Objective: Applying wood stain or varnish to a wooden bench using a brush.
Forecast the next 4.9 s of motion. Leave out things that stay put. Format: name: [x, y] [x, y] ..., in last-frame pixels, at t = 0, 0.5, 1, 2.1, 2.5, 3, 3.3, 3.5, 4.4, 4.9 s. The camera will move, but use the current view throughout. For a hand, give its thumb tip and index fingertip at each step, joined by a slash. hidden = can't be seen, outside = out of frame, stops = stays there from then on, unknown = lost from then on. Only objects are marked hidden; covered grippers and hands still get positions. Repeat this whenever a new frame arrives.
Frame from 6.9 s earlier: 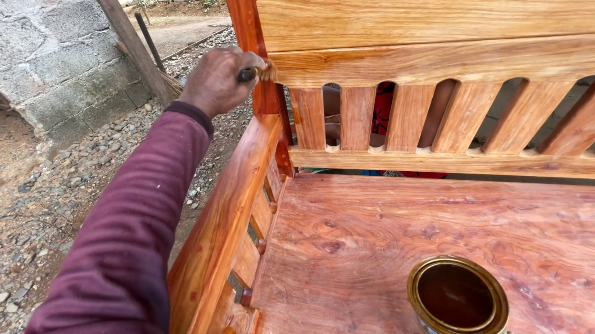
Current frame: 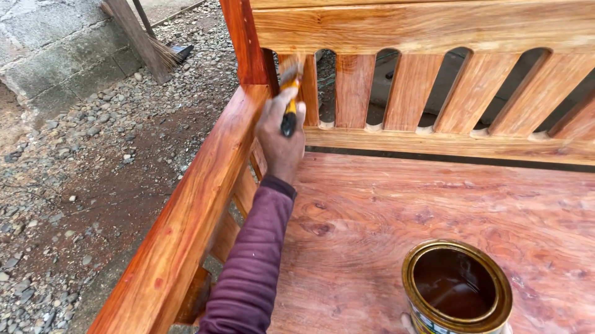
paintbrush with yellow and black handle: [291, 93] [315, 103] [317, 135] [313, 96] [310, 95] [317, 88] [314, 123] [318, 86] [324, 141] [363, 221]
open green and yellow varnish can: hidden hidden [425, 292] [412, 289] [404, 287] [407, 288] [409, 289] [411, 289] [410, 284] [409, 278]
left hand: [302, 107]/[295, 92] [320, 122]/[322, 109] [325, 148]/[328, 135] [315, 117]/[321, 111] [310, 116]/[318, 112] [319, 106]/[326, 95] [316, 133]/[323, 128] [320, 104]/[327, 94] [328, 157]/[331, 146] [377, 232]/[373, 227]

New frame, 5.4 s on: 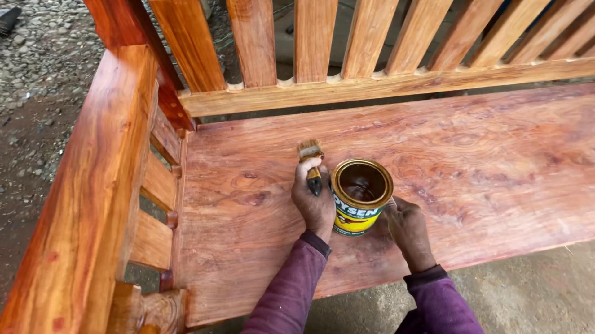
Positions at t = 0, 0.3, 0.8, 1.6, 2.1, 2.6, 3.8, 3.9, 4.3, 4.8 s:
paintbrush with yellow and black handle: [312, 165] [308, 166] [307, 212] [376, 154] [416, 156] [394, 174] [383, 190] [372, 191] [352, 196] [386, 206]
open green and yellow varnish can: [359, 196] [368, 188] [368, 188] [368, 188] [383, 188] [391, 199] [375, 204] stops
left hand: [323, 166]/[318, 161] [320, 173]/[316, 167] [305, 237]/[305, 218] [383, 152]/[367, 146] [428, 146]/[410, 161] [409, 176]/[391, 170] [377, 181]/[374, 185] [362, 182]/[361, 185] [330, 189]/[329, 193] [391, 223]/[384, 206]
right hand: [388, 198]/[378, 206] [413, 188]/[410, 178] unknown

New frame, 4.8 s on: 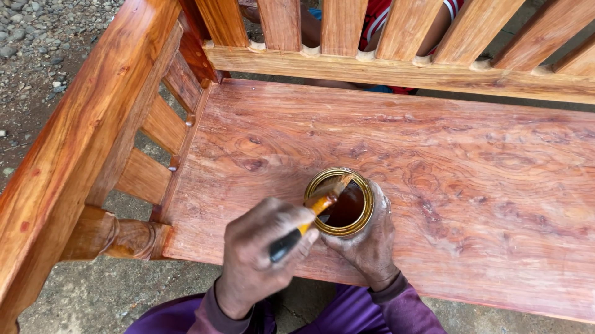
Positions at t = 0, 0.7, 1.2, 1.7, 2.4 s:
paintbrush with yellow and black handle: [314, 212] [319, 223] [319, 228] [332, 220] [315, 195]
left hand: [314, 231]/[309, 211] [322, 247]/[316, 231] [322, 251]/[316, 230] [334, 243]/[333, 227] [302, 187]/[302, 185]

